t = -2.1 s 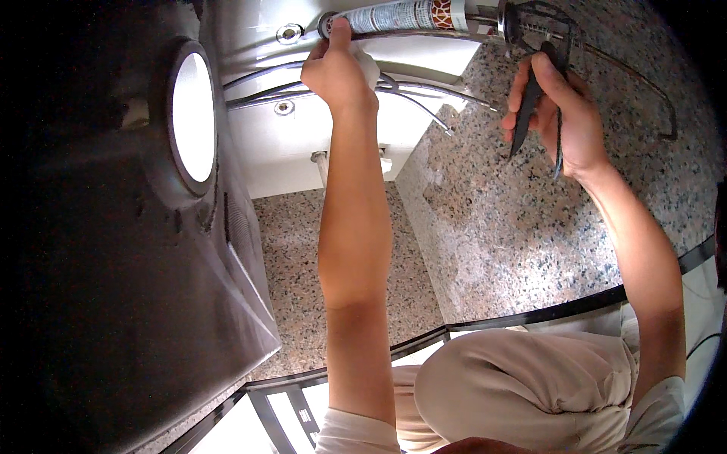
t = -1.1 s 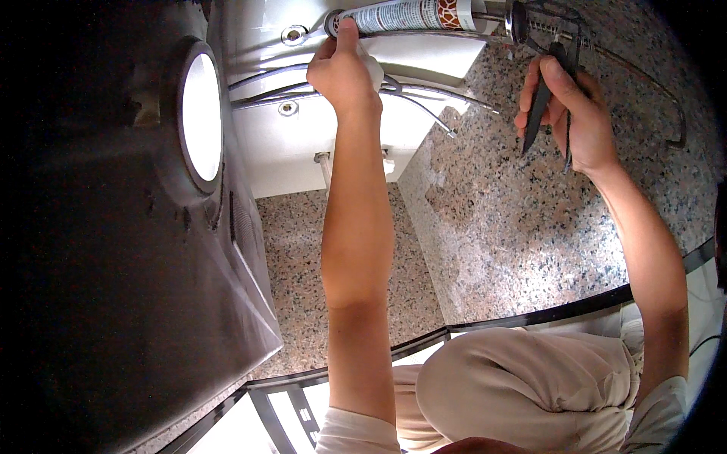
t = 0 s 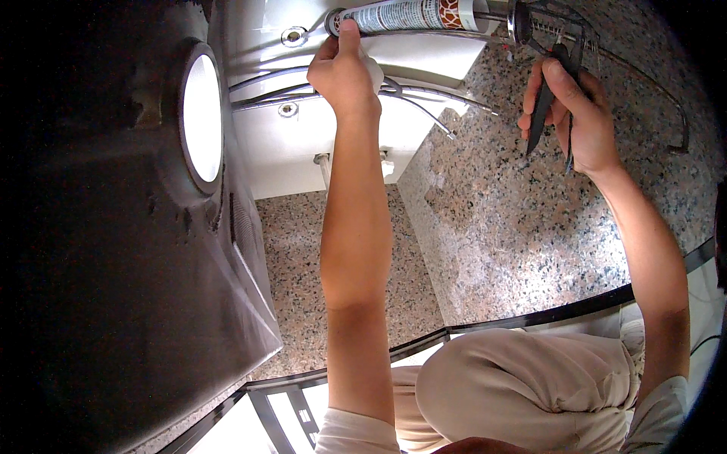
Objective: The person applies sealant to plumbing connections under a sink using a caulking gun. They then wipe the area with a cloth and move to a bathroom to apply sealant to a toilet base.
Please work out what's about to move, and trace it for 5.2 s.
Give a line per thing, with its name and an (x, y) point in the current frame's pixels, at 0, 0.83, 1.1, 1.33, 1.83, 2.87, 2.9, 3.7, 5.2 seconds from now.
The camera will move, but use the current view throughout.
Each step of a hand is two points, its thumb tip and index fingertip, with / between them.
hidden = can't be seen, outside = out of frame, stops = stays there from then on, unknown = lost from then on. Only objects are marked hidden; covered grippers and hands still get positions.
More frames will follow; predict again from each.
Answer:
caulking gun with sealant tube: (470, 16) (468, 12) (467, 9) (466, 11) (466, 10) (467, 10) (468, 10) (445, 4) outside
left hand: (350, 25)/(351, 32) (345, 28)/(348, 32) (347, 29)/(350, 32) (346, 30)/(348, 32) (345, 30)/(346, 31) (350, 29)/(344, 25) (350, 30)/(344, 25) (339, 41)/(315, 35) (338, 41)/(319, 33)
right hand: (552, 64)/(532, 88) (554, 55)/(531, 74) (556, 53)/(536, 69) (555, 58)/(537, 66) (553, 59)/(539, 67) (558, 61)/(536, 69) (559, 61)/(536, 69) (539, 41)/(518, 56) (520, 18)/(523, 39)

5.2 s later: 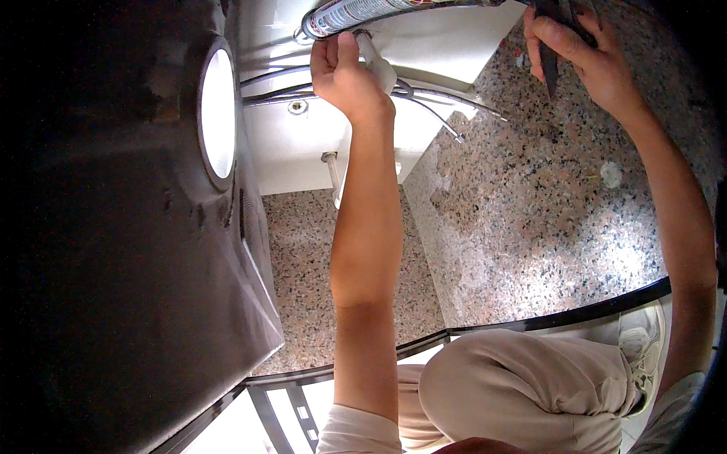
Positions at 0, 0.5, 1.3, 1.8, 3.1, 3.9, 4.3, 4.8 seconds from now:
caulking gun with sealant tube: (437, 2) (443, 4) (449, 4) (455, 4) (475, 5) (477, 3) (472, 3) (469, 2)
left hand: (351, 41)/(333, 33) (353, 39)/(335, 29) (357, 37)/(334, 27) (359, 35)/(328, 28) stops
right hand: (534, 27)/(536, 48) (540, 23)/(533, 38) (546, 26)/(538, 41) (555, 25)/(541, 39) (574, 33)/(552, 52) stops

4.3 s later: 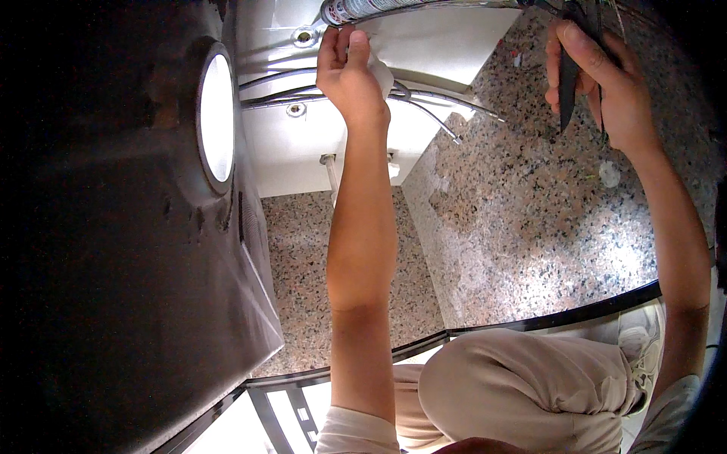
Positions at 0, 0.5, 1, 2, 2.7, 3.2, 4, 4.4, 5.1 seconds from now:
caulking gun with sealant tube: (468, 3) (465, 3) (465, 2) (520, 198) (455, 304) (427, 402) outside outside (487, 452)
left hand: (362, 37)/(338, 28) (361, 37)/(341, 27) (361, 38)/(345, 31) (425, 161)/(442, 164) (438, 252)/(436, 251) (428, 389)/(416, 373) outside (469, 451)/(464, 450) (470, 442)/(474, 440)
right hand: (567, 32)/(551, 53) (570, 27)/(551, 48) (572, 35)/(551, 56) (597, 279)/(575, 233) (539, 390)/(536, 370) (586, 301)/(588, 293) (549, 229)/(558, 227) (492, 246)/(503, 246) (550, 259)/(566, 269)

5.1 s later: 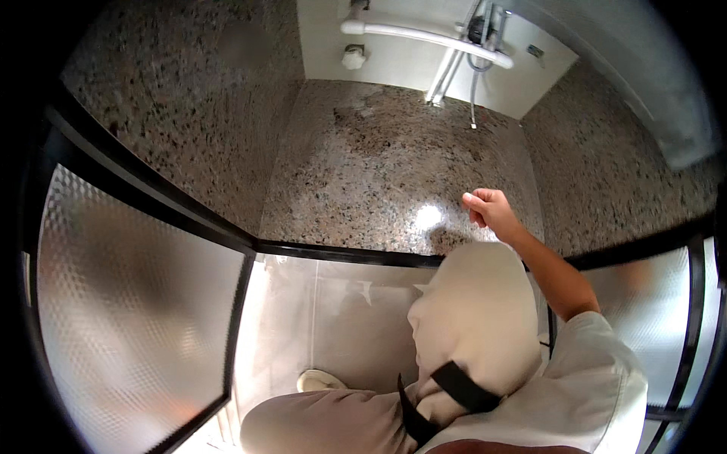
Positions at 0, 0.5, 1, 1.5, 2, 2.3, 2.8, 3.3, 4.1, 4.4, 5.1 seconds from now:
crumpled yellowish plastic bag: hidden hidden (162, 226) (162, 226) (162, 226) (162, 226) (162, 226) (162, 226) (145, 214) (90, 227) hidden
left hand: (252, 419)/(253, 418) (327, 438)/(291, 409) outside outside unknown
right hand: (465, 198)/(471, 210) (491, 314)/(423, 291) (368, 304)/(361, 276) unknown

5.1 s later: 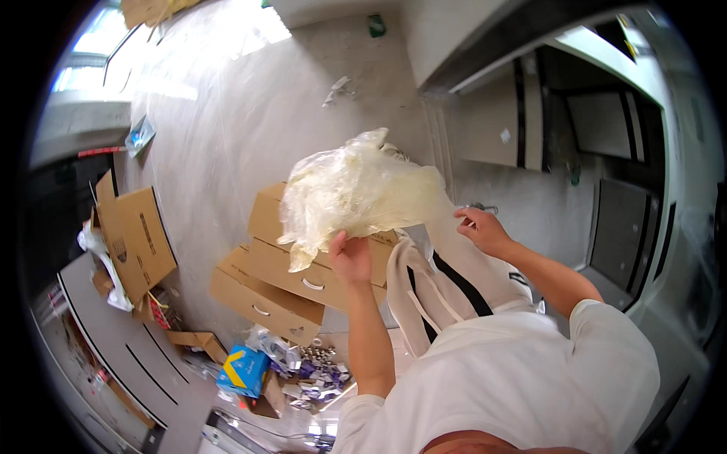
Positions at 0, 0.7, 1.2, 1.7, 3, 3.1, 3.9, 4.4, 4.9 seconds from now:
crumpled yellowish plastic bag: (354, 195) (337, 217) (365, 243) (467, 273) (543, 228) (539, 223) (373, 229) (360, 116) (360, 116)
frayed white cloth: hidden hidden (547, 12) (547, 12) (547, 16) (533, 18) (615, 12) (639, 75) (625, 119)
left hand: (342, 236)/(336, 214) (336, 264)/(329, 234) (392, 293)/(372, 273) (526, 311)/(502, 298) (578, 248)/(564, 245) (577, 246)/(562, 243) (446, 203)/(421, 212) (637, 91)/(633, 73) (619, 102)/(616, 104)
right hand: (461, 227)/(460, 224) (533, 245)/(537, 242) (591, 174)/(590, 178) (598, 151)/(599, 152) (564, 23)/(565, 25) (547, 27)/(550, 26) (621, 11)/outside (639, 64)/(629, 65) (634, 111)/(622, 105)

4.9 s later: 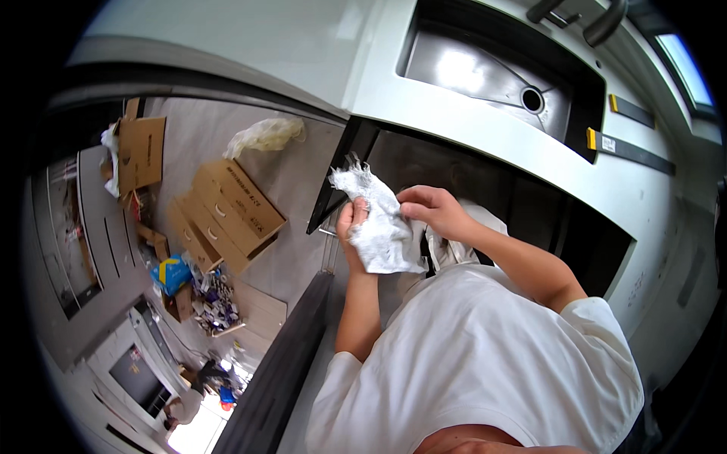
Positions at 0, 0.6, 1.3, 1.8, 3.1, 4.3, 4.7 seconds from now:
frayed white cloth: (378, 221) (383, 204) (342, 230) (392, 224) (407, 151) (413, 160) (413, 160)
left hand: (358, 199)/(371, 200) (338, 212)/(349, 199) (351, 237)/(348, 235) (374, 239)/(367, 233) (400, 147)/(403, 148) (403, 154)/(400, 147) (401, 155)/(399, 147)
right hand: (402, 216)/(397, 204) (418, 184)/(417, 187) (420, 207)/(423, 207) (428, 227)/(426, 216) (417, 159)/(405, 147) (491, 55)/(487, 45) (502, 41)/(500, 30)

